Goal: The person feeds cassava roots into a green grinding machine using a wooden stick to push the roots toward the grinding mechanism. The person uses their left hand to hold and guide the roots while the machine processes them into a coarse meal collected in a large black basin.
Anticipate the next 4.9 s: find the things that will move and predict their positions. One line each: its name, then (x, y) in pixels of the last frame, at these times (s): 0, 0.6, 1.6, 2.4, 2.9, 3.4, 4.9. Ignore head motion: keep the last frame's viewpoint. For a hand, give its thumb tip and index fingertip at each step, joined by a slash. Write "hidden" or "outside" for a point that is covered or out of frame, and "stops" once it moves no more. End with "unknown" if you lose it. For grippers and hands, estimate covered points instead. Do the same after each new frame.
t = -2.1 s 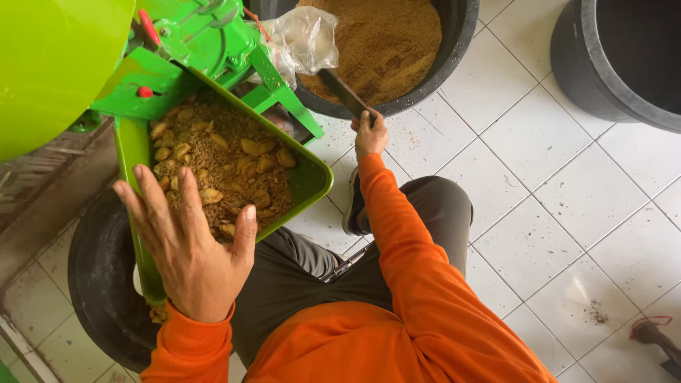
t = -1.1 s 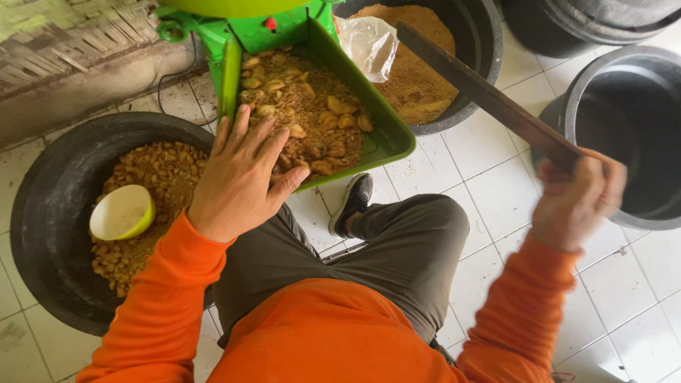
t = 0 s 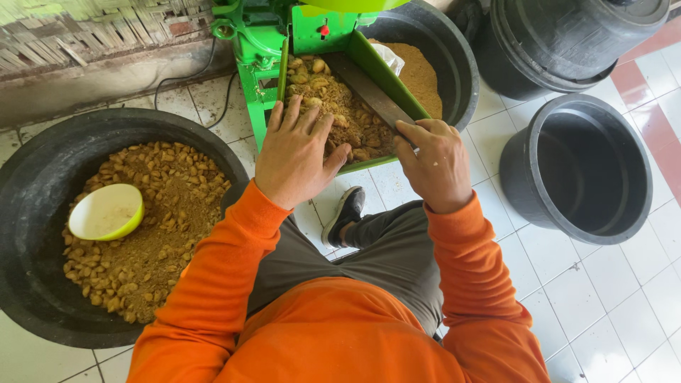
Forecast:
flat dark wooden stick: (375, 98) (395, 100) (459, 135) (379, 96) (378, 95) (382, 96) (415, 121)
left hand: (347, 148)/(326, 114) (347, 150)/(326, 115) (344, 150)/(325, 116) (342, 151)/(325, 118) (341, 151)/(324, 118) (317, 118)/(315, 101) (351, 161)/(329, 120)
right hand: (397, 140)/(400, 124) (438, 145)/(440, 127) (500, 169)/(504, 146) (402, 139)/(400, 124) (403, 141)/(401, 123) (414, 145)/(411, 128) (457, 173)/(456, 161)

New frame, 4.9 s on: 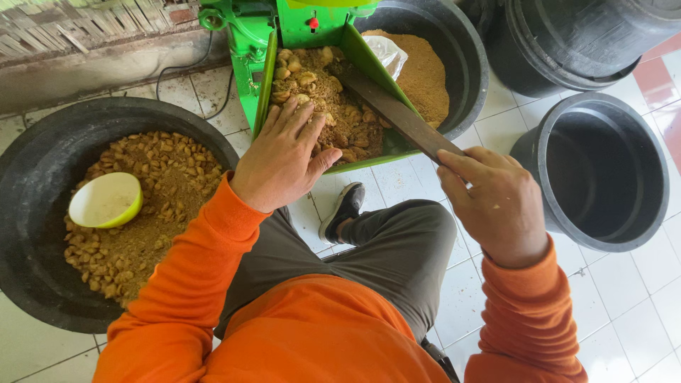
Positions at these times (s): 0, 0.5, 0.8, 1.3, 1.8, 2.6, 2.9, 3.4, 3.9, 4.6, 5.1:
flat dark wooden stick: (404, 119) (414, 124) (401, 109) (365, 91) (376, 93) (470, 134) (433, 126) (413, 115) (429, 116) (416, 118) (377, 93)
right hand: (445, 176)/(446, 163) (451, 168)/(452, 149) (436, 155)/(439, 140) (388, 135)/(391, 122) (405, 135)/(408, 121) (543, 183)/(551, 162) (495, 169)/(501, 150) (468, 158)/(473, 143) (482, 176)/(491, 158) (457, 164)/(463, 146) (403, 138)/(407, 125)

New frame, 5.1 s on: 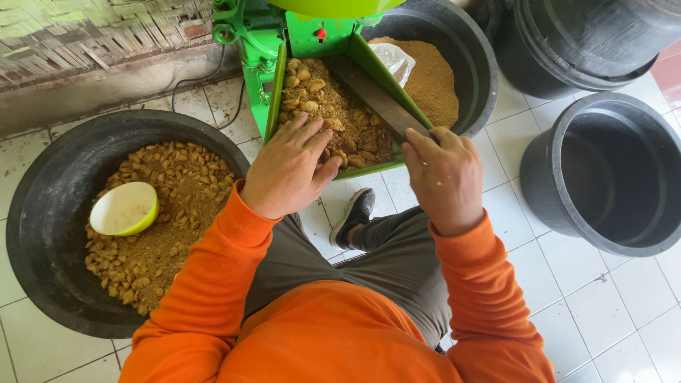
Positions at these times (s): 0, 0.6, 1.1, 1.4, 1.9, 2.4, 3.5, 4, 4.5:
flat dark wooden stick: (380, 101) (370, 96) (425, 124) (425, 104) (412, 118) (369, 94) (389, 97) (480, 137) (480, 153)
left hand: (338, 162)/(325, 129) (337, 162)/(325, 130) (336, 162)/(322, 129) (334, 161)/(322, 127) (334, 159)/(321, 127) (335, 161)/(323, 129) (335, 158)/(321, 126) (334, 157)/(324, 128) (343, 147)/(344, 145)
right hand: (407, 143)/(411, 130) (391, 136)/(394, 123) (465, 164)/(470, 146) (499, 149)/(506, 140) (455, 163)/(461, 146) (394, 136)/(396, 122) (436, 140)/(437, 125) (567, 186)/(570, 166) (549, 192)/(558, 173)

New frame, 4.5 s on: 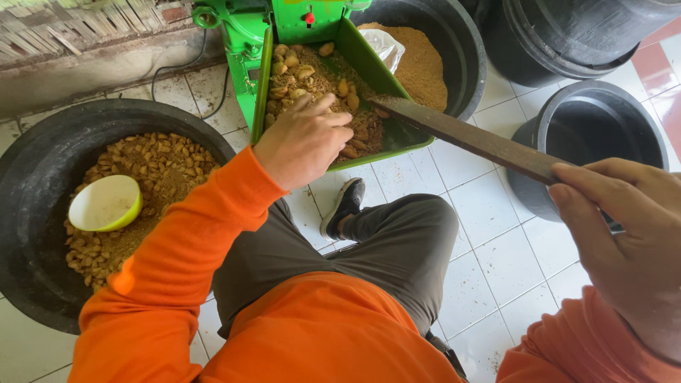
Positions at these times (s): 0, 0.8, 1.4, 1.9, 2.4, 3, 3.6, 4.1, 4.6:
flat dark wooden stick: (479, 143) (494, 156) (440, 129) (392, 94) (383, 90) (359, 81) (380, 89) (466, 154) (464, 158)
left hand: (339, 139)/(341, 137) (340, 128)/(342, 126) (322, 138)/(322, 118) (317, 147)/(312, 123) (322, 139)/(314, 110) stops
right hand: (548, 181)/(557, 162) (567, 207)/(577, 187) (479, 174)/(488, 152) (432, 143)/(439, 125) (417, 140)/(421, 123) (380, 128)/(387, 111) (423, 137)/(429, 118) (523, 197)/(534, 175) (532, 215)/(546, 197)

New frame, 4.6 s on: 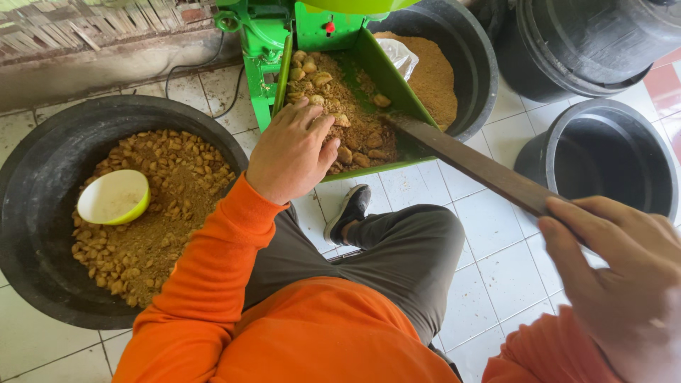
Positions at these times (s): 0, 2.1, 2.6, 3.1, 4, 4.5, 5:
flat dark wooden stick: (481, 168) (409, 134) (415, 130) (427, 117) (393, 101) (418, 108) (555, 164)
pile of brown cassava pieces: (335, 112) hidden hidden hidden (354, 122) (354, 120) (352, 116)
right hand: (547, 225)/(561, 208) (404, 169)/(414, 150) (412, 172)/(423, 153) (439, 171)/(448, 155) (412, 145)/(419, 129) (455, 149)/(460, 133) (662, 194)/(659, 170)

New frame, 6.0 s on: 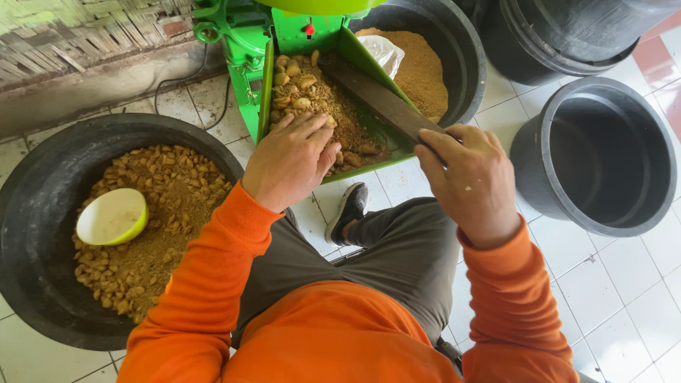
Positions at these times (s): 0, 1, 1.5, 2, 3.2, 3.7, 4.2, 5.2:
flat dark wooden stick: (383, 102) (385, 96) (517, 129) (481, 131) (366, 88) (359, 84) (443, 119) (411, 116)
left hand: (338, 146)/(329, 125) (341, 147)/(335, 136) (348, 149)/(337, 139) (342, 146)/(335, 136) (336, 145)/(332, 134) (334, 143)/(330, 138) stops
right hand: (421, 150)/(425, 133) (427, 139)/(431, 124) (640, 112)/(629, 109) (575, 150)/(571, 134) (394, 134)/(395, 119) (382, 128)/(384, 111) (514, 163)/(519, 143) (461, 168)/(463, 151)

